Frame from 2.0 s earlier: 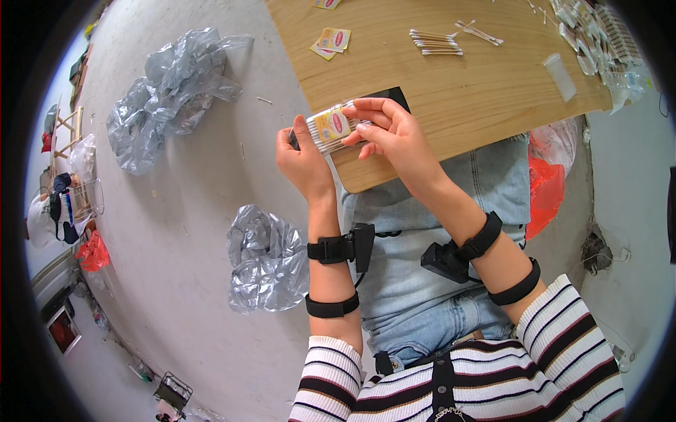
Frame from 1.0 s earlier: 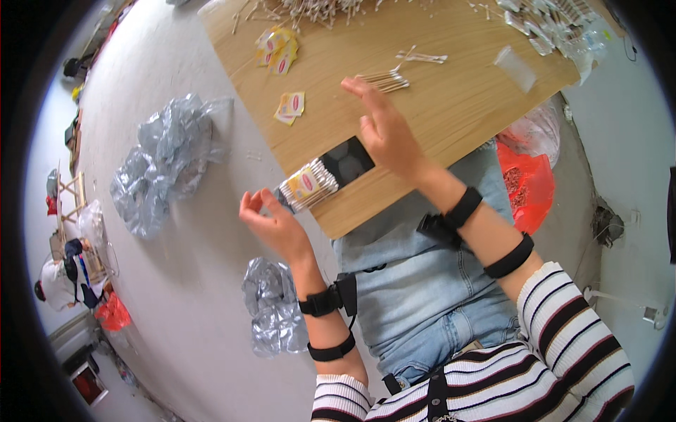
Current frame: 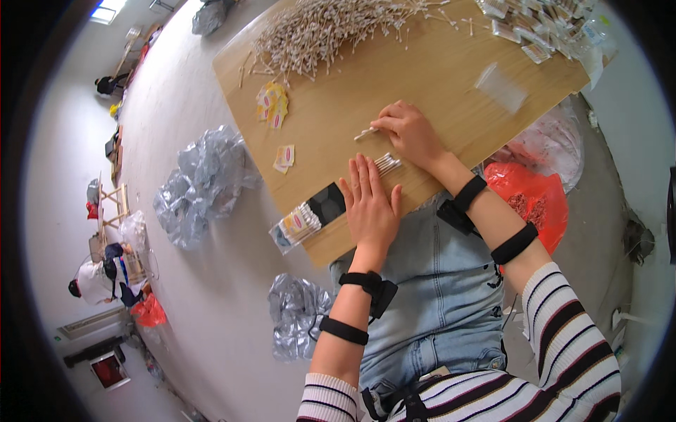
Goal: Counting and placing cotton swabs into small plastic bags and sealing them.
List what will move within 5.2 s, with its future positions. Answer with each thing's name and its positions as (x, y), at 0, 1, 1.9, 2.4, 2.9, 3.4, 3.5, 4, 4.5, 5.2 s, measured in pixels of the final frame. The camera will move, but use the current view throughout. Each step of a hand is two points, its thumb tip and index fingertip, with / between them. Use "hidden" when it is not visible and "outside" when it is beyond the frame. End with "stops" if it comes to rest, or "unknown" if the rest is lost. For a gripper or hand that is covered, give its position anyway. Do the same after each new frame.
row of wooden cotton swabs: (382, 165) (385, 160) (386, 163) (389, 161) (394, 159) (394, 157) (392, 161) hidden hidden (378, 159)
small bunch of a few cotton swabs: (369, 132) (386, 147) hidden hidden hidden hidden hidden hidden hidden hidden
left hand: (397, 186)/(367, 159) (407, 179)/(366, 153) (408, 178)/(366, 152) (407, 174)/(366, 149) (412, 169)/(373, 147) unknown
right hand: (383, 129)/(377, 126) (402, 143)/(398, 141) (404, 144)/(392, 138) (423, 142)/(409, 123) (422, 138)/(414, 119) (423, 138)/(414, 120) (423, 139)/(412, 121) (423, 142)/(415, 123) (402, 126)/(393, 112) (401, 114)/(385, 108)

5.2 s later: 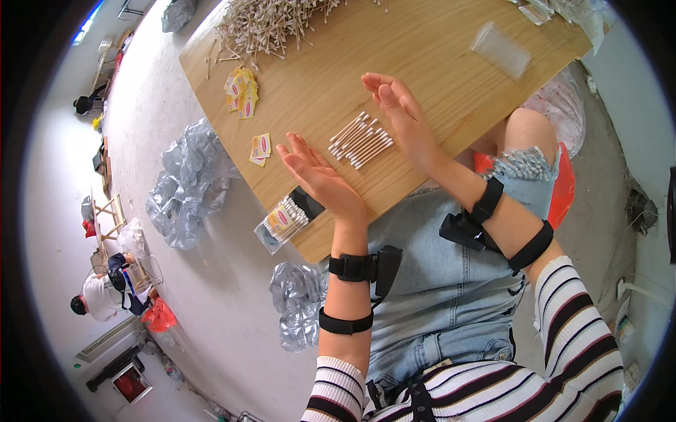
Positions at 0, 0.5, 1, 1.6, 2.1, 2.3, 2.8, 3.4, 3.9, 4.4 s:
left hand: (287, 158)/(283, 142) (298, 152)/(294, 133) (409, 166)/(352, 132) unknown
right hand: (382, 87)/(364, 81) (378, 93)/(354, 93) (394, 95)/(381, 93) (396, 135)/(390, 143) (391, 132)/(387, 140) (390, 132)/(386, 139) (390, 129)/(387, 135) (386, 125)/(382, 129) (384, 123)/(377, 124) (381, 122)/(374, 121)

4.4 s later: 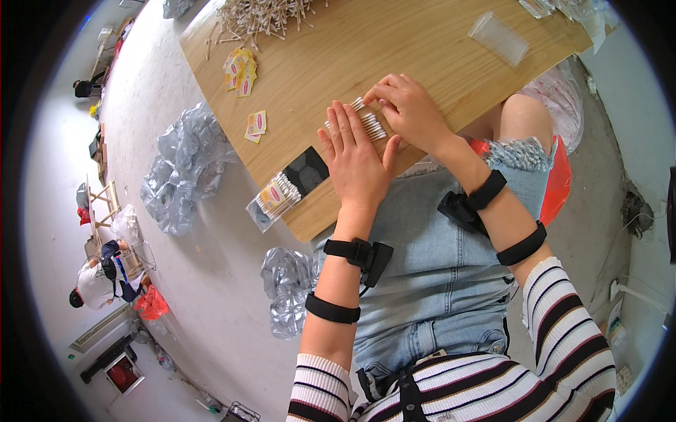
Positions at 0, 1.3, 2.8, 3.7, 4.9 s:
row of wooden cotton swabs: (363, 121) (367, 128) (365, 131) (365, 131) (358, 150)
right hand: (379, 103)/(372, 103) (379, 102)/(378, 97) (569, 147)/(570, 136) (383, 89)/(373, 88) (352, 111)/(354, 85)

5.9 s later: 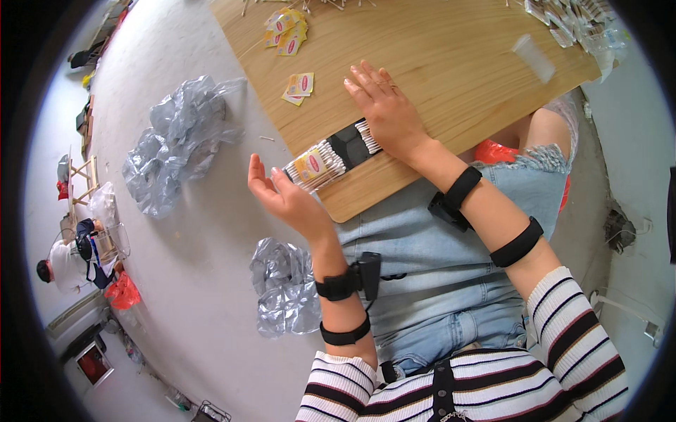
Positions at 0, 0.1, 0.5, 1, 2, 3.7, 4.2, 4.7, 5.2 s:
flat black card: (348, 146) (341, 149) (341, 152) (371, 135) (356, 144) stops
row of wooden cotton swabs: (370, 135) (356, 142) (342, 152) (330, 165) hidden hidden hidden hidden hidden
left hand: (270, 166)/(258, 155) (272, 158)/(272, 158) (286, 146)/(296, 170) (284, 148)/(302, 158) unknown
right hand: (361, 106)/(347, 81) (350, 111)/(335, 88) (335, 120)/(318, 97) (315, 135)/(296, 110) (396, 105)/(395, 85) unknown

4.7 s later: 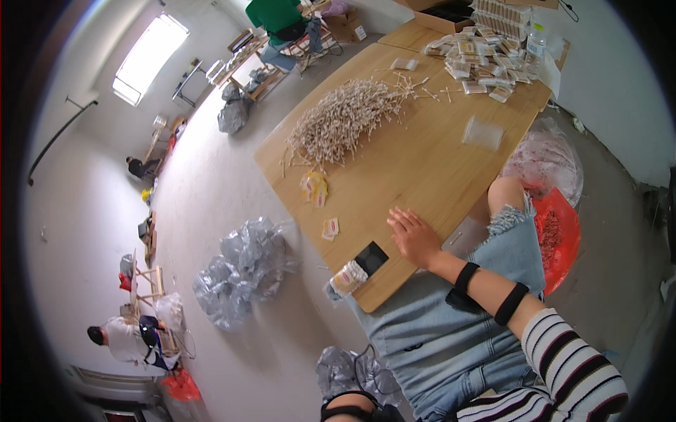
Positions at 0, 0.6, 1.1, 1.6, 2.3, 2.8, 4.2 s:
loose handful of cotton swabs: hidden (330, 155) (352, 172) (381, 201) (399, 205) (400, 206) (405, 181)
right hand: (396, 235)/(393, 218) (397, 237)/(392, 231) (403, 234)/(396, 228) (406, 223)/(400, 213) (401, 218)/(383, 203) (404, 216)/(391, 213) (419, 178)/(409, 173)

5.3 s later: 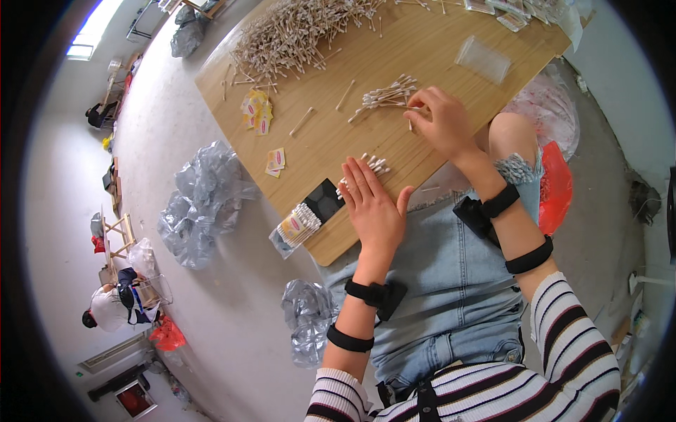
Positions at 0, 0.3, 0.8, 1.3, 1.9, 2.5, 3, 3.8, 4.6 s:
bunch of wooden cotton swabs: (368, 171) (359, 153) (362, 164) (368, 171) (367, 173) (366, 175) (370, 175) (365, 174) (373, 166)
left hand: (408, 187)/(356, 163) (396, 167)/(345, 144) (398, 182)/(345, 156) (408, 190)/(351, 164) unknown
right hand: (405, 116)/(409, 109) (409, 117)/(413, 111) (400, 119)/(393, 106) unknown

